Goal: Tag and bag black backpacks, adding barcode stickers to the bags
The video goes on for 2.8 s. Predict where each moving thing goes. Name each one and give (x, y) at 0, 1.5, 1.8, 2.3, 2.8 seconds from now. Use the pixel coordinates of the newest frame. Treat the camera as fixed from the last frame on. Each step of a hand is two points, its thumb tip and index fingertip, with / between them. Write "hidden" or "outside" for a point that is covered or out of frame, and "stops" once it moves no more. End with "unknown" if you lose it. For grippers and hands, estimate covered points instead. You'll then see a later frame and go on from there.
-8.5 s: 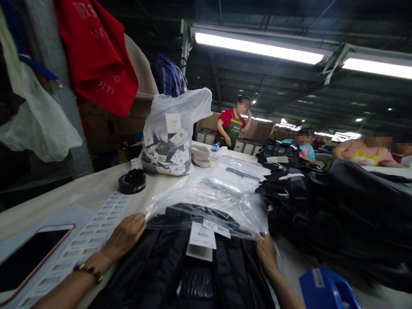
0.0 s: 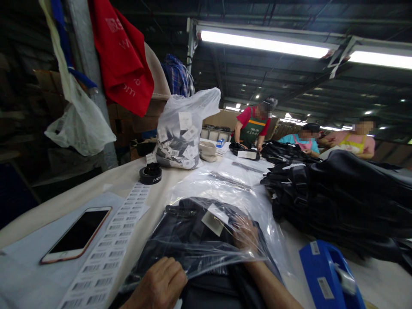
black backpack: (200, 253) (201, 242) (199, 246) (200, 246) hidden
white paper hang tags: (216, 219) (210, 211) (209, 213) (218, 214) hidden
left hand: (178, 276)/(179, 292) (179, 269)/(178, 282) (175, 271)/(177, 287) stops
right hand: (229, 223)/(231, 219) (216, 230)/(213, 215) (219, 229)/(211, 218) (226, 224)/(220, 220) unknown

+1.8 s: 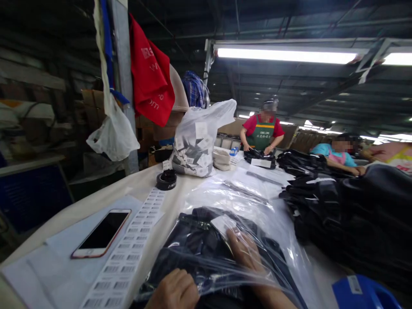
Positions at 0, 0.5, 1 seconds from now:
white paper hang tags: (223, 226) (233, 228) hidden
right hand: (234, 245)/(225, 231) (242, 240)/(235, 234) unknown

